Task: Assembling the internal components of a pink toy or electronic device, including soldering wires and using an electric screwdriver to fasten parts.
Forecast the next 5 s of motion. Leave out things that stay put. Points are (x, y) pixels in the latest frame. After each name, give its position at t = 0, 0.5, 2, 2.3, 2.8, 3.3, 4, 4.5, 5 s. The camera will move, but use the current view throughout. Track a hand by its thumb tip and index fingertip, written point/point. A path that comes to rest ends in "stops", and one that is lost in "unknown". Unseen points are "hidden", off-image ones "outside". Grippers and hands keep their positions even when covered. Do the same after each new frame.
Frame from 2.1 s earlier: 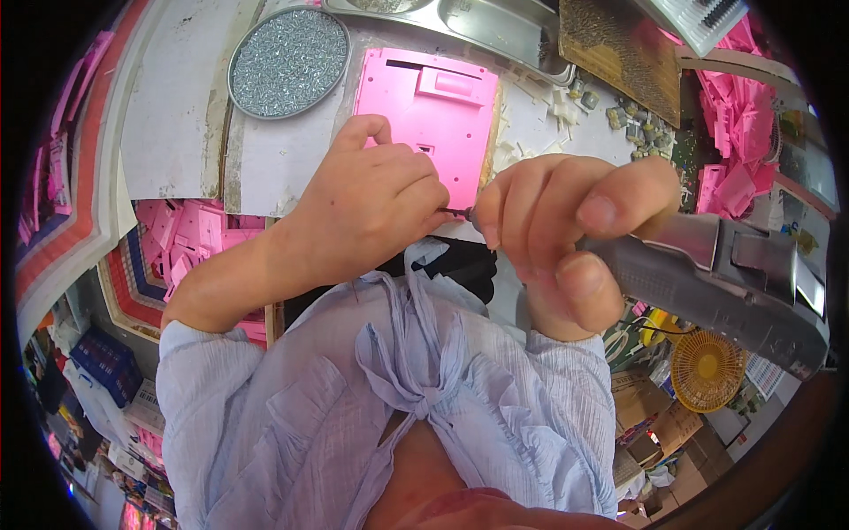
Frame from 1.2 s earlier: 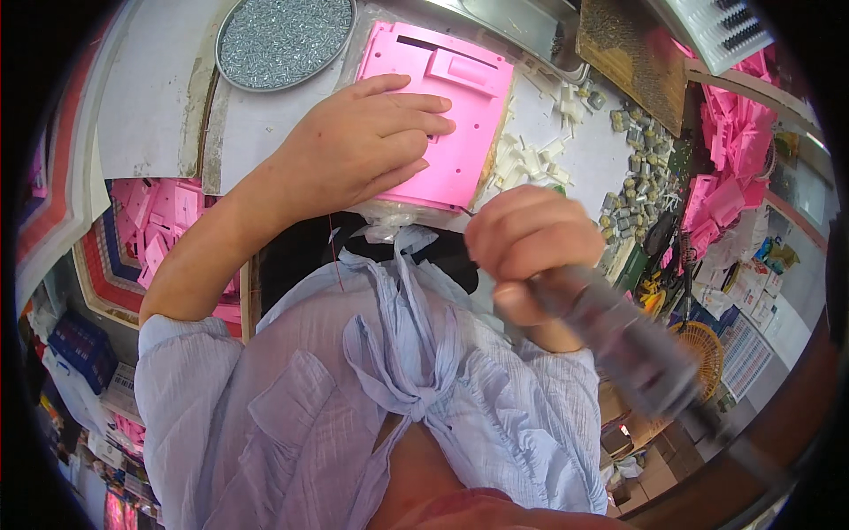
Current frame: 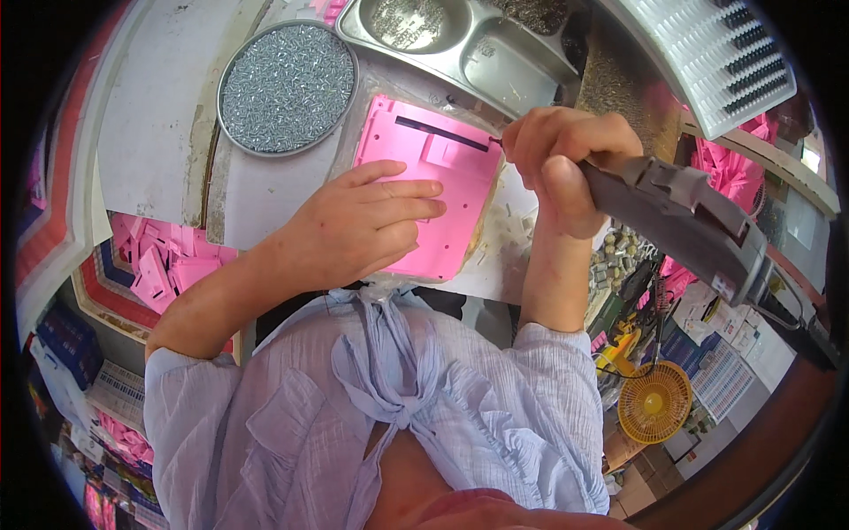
grey electric screwdriver: (657, 215) (646, 377) (547, 120) (539, 181) (400, 414) (400, 386) (388, 482) (367, 456) (679, 344)
closed pink toy casing: (422, 189) (413, 192) (370, 206) (370, 206) (370, 206) (370, 206) (370, 206) (399, 192) (420, 202)
left hand: (401, 246)/(396, 242) (401, 222)/(405, 210) (295, 113)/(282, 111) (320, 152)/(316, 139) (347, 198)/(339, 185) (293, 107)/(282, 104) (348, 253)/(345, 239) (349, 245)/(377, 217) (429, 224)/(462, 206)
right hand: (539, 167)/(555, 155) (566, 441)/(580, 355) (392, 132)/(437, 104) (364, 156)/(389, 124) (391, 377)/(368, 251) (313, 282)/(339, 258) (387, 438)/(380, 361) (313, 349)/(330, 337) (637, 290)/(660, 256)

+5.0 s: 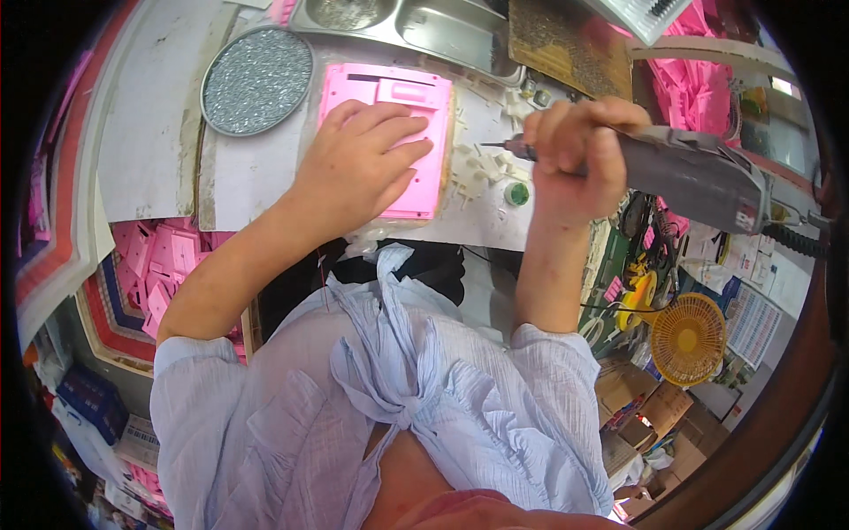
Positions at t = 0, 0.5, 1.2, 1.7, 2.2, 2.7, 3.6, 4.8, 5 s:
grey electric screwdriver: (663, 170) (621, 149) (711, 219) (666, 99) outside stops
closed pink toy casing: (382, 140) (384, 145) (154, 259) hidden hidden hidden hidden hidden hidden
open pink toy casing with circuit board: hidden hidden hidden hidden hidden (354, 153) (378, 139) (368, 150) (372, 139)
left hand: (398, 167)/(424, 142) (401, 169)/(418, 149) (149, 286)/(152, 287) (80, 164)/(80, 170) unknown
right hand: (598, 139)/(604, 99) (519, 123)/(523, 108) (659, 192)/(656, 146) (603, 114)/(603, 36) (587, 153)/(638, 107) (427, 83)/(371, 88) (436, 137)/(427, 112) (335, 235)/(334, 215) (336, 236)/(336, 215)

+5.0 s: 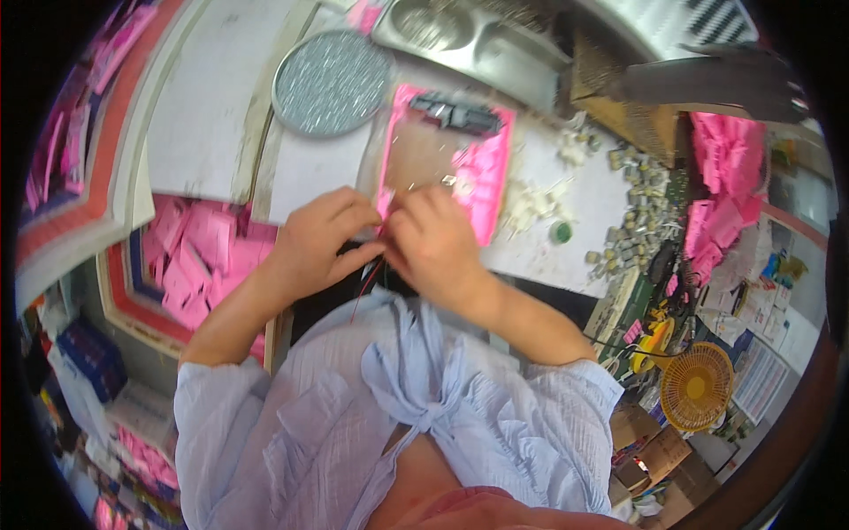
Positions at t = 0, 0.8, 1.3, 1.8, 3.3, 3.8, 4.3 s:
white plastic latch: hidden hidden hidden hidden (507, 234) (481, 257) (507, 264)
left hand: (381, 247)/(377, 220) (380, 243)/(379, 225) (377, 239)/(379, 223) (374, 238)/(375, 225) (450, 234)/(471, 232) (452, 233)/(454, 244) (472, 161)/(466, 153)
right hand: (390, 247)/(395, 227) outside (461, 214)/(461, 205) (461, 228)/(457, 208) (503, 254)/(520, 233) (482, 277)/(492, 252) (500, 283)/(519, 257)

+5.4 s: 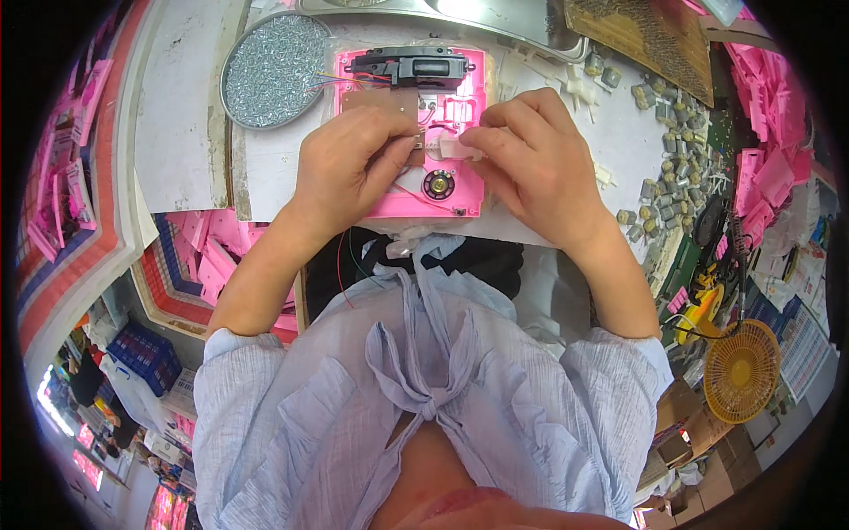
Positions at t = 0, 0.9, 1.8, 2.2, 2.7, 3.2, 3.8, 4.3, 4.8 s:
small silver motor: hidden hidden (498, 231) (549, 231) (609, 232) (606, 230) (587, 190) (513, 207) (476, 200)
left hand: (410, 144)/(409, 128) (399, 153)/(401, 141) (501, 254)/(496, 232) (532, 247)/(570, 209) outside (629, 1)/outside (454, 220)/(466, 207) (457, 221)/(467, 186) (450, 224)/(456, 184)
right hand: (478, 163)/(475, 140) (617, 162)/(620, 140) (507, 255)/(509, 215) (564, 228)/(568, 207) (631, 253)/(624, 239) (625, 253)/(621, 240) (591, 203)/(591, 177) (510, 233)/(512, 175) (475, 227)/(476, 168)

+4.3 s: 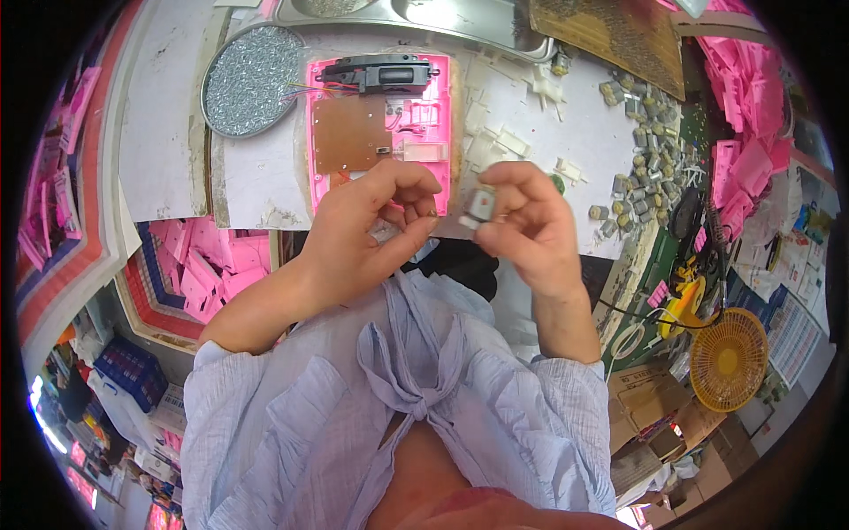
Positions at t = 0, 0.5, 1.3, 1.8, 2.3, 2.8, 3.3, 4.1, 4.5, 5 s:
small silver motor: (480, 204) (445, 198) (417, 219) (531, 136) (432, 114) (426, 115) hidden hidden hidden (427, 114)
left hand: (426, 220)/(434, 185) (419, 223)/(423, 184) (396, 219)/(396, 202) (416, 157)/(424, 129) (369, 190)/(382, 146) (335, 137)/(330, 131) (335, 134)/(325, 124) (335, 112)/(314, 88) (391, 114)/(401, 85) (394, 106)/(394, 96)
right hand: (478, 229)/(478, 173) (443, 224)/(443, 168) (438, 234)/(425, 215) (518, 147)/(536, 125) (432, 126)/(439, 102) (434, 111)/(434, 91) (344, 99)/(336, 81) (373, 102)/(369, 89) (406, 110)/(410, 102) (654, 205)/(666, 197)

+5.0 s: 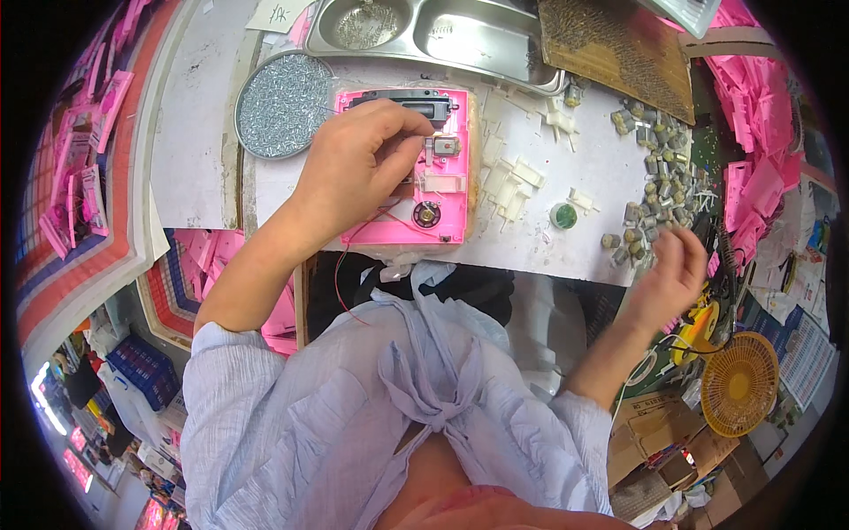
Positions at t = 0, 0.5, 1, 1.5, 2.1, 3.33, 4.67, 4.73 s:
black-handled soldering iron: hidden hidden (734, 310) (698, 275) (676, 250) (529, 228) (540, 227) (542, 227)
left hand: (417, 137)/(417, 128) (397, 138)/(395, 131) (430, 147)/(434, 139) (383, 182)/(389, 176) (397, 175)/(405, 172) (431, 163)/(441, 159) stops
right hand: (665, 234)/(676, 225) (711, 312)/(709, 300) (736, 343)/(733, 329) (705, 322)/(705, 306) (690, 296)/(686, 289) (523, 245)/(537, 219) (541, 249)/(553, 226) (542, 249)/(554, 226)

